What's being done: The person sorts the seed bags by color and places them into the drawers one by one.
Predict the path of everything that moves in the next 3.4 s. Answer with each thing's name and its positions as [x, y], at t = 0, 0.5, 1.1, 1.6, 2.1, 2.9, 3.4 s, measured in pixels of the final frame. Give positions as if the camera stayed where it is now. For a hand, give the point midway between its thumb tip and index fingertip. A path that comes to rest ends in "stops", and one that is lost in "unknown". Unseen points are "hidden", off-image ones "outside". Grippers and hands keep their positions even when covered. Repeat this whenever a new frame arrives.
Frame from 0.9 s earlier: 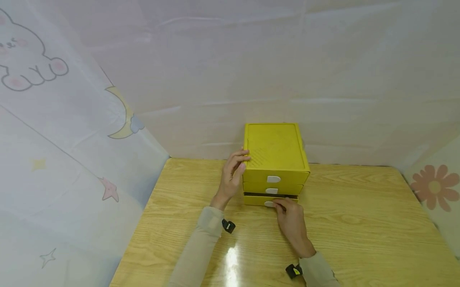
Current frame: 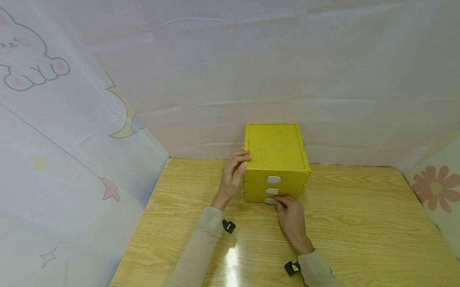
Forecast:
left hand: [252, 162] [252, 162] [252, 162] [247, 163] [215, 165] [197, 164] [196, 164]
right hand: [279, 201] [279, 201] [285, 204] [313, 199] [338, 185] [358, 178] [359, 178]

